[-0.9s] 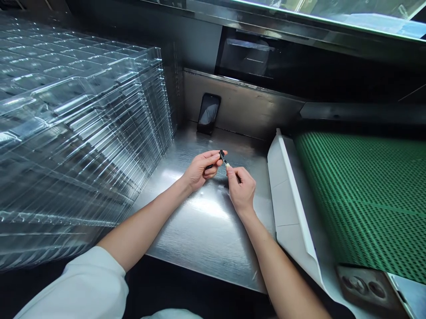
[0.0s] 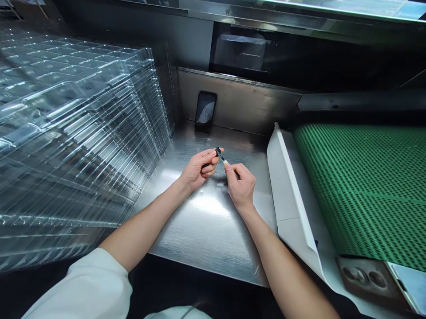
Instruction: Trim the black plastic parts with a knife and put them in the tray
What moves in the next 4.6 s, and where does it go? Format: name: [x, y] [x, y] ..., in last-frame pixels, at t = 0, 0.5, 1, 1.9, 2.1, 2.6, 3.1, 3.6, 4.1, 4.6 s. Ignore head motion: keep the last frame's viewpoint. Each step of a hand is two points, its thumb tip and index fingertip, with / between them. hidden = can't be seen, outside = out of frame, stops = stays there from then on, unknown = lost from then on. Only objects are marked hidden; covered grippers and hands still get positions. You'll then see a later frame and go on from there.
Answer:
utility knife with pale handle: [226, 163] [225, 164] [226, 163] [237, 168] [220, 173] [228, 167] [241, 161] [238, 160] [228, 162] [222, 163]
small black plastic part: [218, 152] [218, 152] [217, 152] [209, 159] [212, 159] [213, 159] hidden hidden hidden hidden
small black plastic part: [205, 165] [205, 165] [204, 165] [207, 169] [208, 166] [217, 171] [223, 167] [223, 165] [215, 153] [213, 153]
left hand: [219, 153]/[222, 152] [219, 153]/[222, 152] [218, 153]/[222, 152] [207, 158]/[213, 158] [211, 159]/[216, 158] [210, 157]/[216, 158] [228, 162]/[227, 164] [226, 161]/[230, 159] [218, 150]/[221, 149] [213, 149]/[217, 148]
right hand: [227, 164]/[228, 177] [227, 164]/[228, 177] [227, 164]/[227, 177] [227, 166]/[226, 168] [215, 173]/[214, 166] [219, 168]/[219, 169] [226, 164]/[226, 167] [226, 163]/[225, 164] [230, 164]/[225, 170] [223, 166]/[222, 174]

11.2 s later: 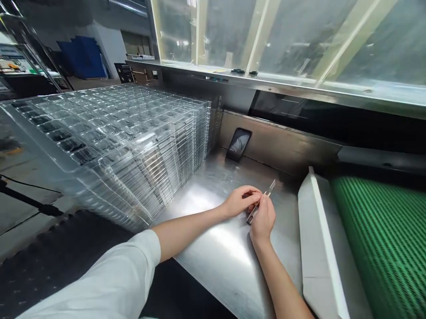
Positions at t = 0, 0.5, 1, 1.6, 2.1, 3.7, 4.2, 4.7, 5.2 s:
utility knife with pale handle: [262, 200] [255, 206] [256, 205] [250, 191] [247, 188] [252, 191] [261, 191] [258, 188] [256, 190]
left hand: [262, 198]/[262, 197] [258, 198]/[259, 194] [263, 201]/[257, 196] [257, 186]/[252, 194] [255, 191]/[252, 193] [258, 193]/[254, 190] [257, 194]/[254, 191] [258, 193]/[255, 196] [259, 192]/[254, 197]
right hand: [263, 195]/[252, 197] [259, 195]/[253, 196] [263, 196]/[255, 195] [256, 194]/[253, 191] [252, 195]/[251, 192] unknown

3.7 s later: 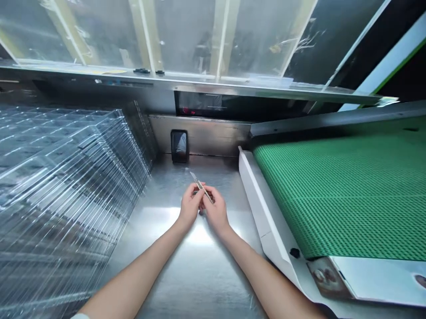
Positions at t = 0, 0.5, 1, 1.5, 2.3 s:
left hand: [206, 189]/[204, 186] [206, 190]/[204, 186] [206, 188]/[206, 191] [207, 187]/[206, 193] [205, 187]/[204, 194]

